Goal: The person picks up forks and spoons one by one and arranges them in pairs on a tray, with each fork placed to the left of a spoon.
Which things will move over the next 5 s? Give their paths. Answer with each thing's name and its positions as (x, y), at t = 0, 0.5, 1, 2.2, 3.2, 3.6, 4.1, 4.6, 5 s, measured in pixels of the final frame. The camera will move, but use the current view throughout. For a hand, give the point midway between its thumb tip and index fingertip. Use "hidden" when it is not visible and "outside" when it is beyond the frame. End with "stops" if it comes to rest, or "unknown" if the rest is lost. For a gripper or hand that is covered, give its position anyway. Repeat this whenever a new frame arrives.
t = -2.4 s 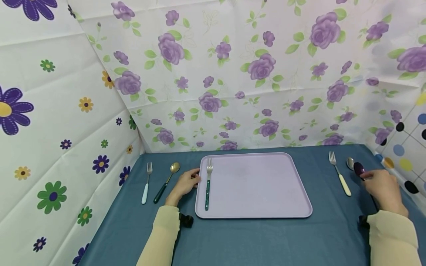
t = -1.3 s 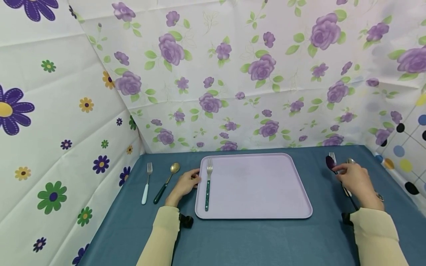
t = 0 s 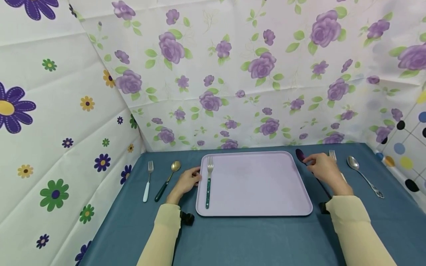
purple metallic spoon: (314, 174) (312, 174) (305, 174) (284, 175) (269, 176) (264, 177) (255, 177) (249, 178) (245, 180)
right hand: (302, 164) (297, 163) (290, 163) (269, 164) (257, 164) (251, 165) (243, 164) (236, 165) (234, 165)

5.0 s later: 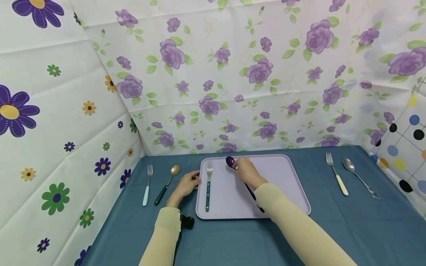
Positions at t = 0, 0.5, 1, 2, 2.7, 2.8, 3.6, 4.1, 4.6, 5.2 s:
purple metallic spoon: (244, 183) (239, 185) (232, 185) (225, 187) (220, 186) stops
right hand: (233, 168) (228, 169) (223, 172) (221, 175) (221, 176) (220, 176) (216, 177) (215, 175) stops

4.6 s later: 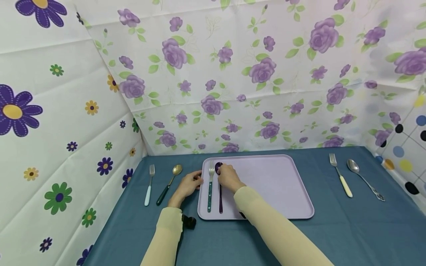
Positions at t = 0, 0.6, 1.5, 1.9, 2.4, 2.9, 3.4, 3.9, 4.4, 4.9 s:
right hand: (217, 173) (217, 172) (235, 165) (242, 162) (253, 160) (263, 157) (276, 153) (285, 153) (293, 155) (298, 155)

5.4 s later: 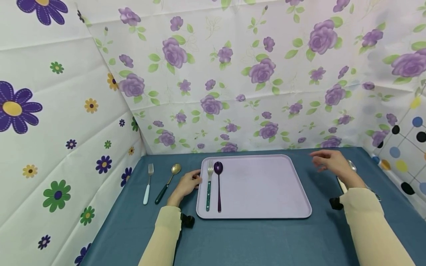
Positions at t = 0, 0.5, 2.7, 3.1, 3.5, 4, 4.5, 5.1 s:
cream-handled fork: (338, 178) (338, 178) (338, 176) (338, 175) (338, 176) (340, 176) (331, 173) (326, 172)
right hand: (306, 155) (319, 157) (332, 172) (332, 172) (332, 171) (333, 172) (327, 168) (320, 168)

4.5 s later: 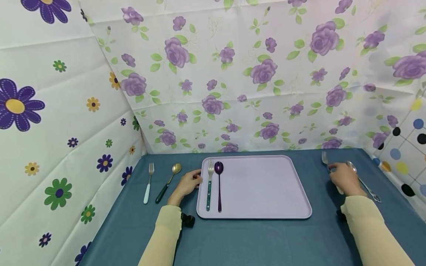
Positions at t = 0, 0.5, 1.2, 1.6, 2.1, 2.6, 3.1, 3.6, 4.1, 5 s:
cream-handled fork: (332, 174) (326, 173) (318, 172) (312, 170) (306, 170) (300, 169) (294, 168) (289, 167) (279, 168) (260, 172)
right hand: (327, 169) (321, 169) (313, 168) (306, 166) (299, 165) (293, 165) (288, 165) (283, 165) (273, 166) (255, 170)

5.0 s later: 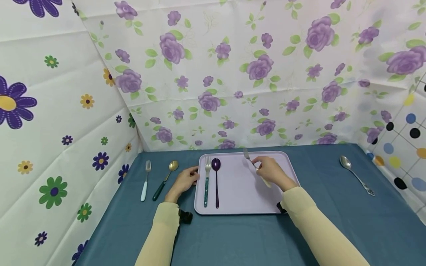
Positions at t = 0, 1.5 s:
cream-handled fork: (257, 168) (240, 178)
right hand: (252, 166) (238, 175)

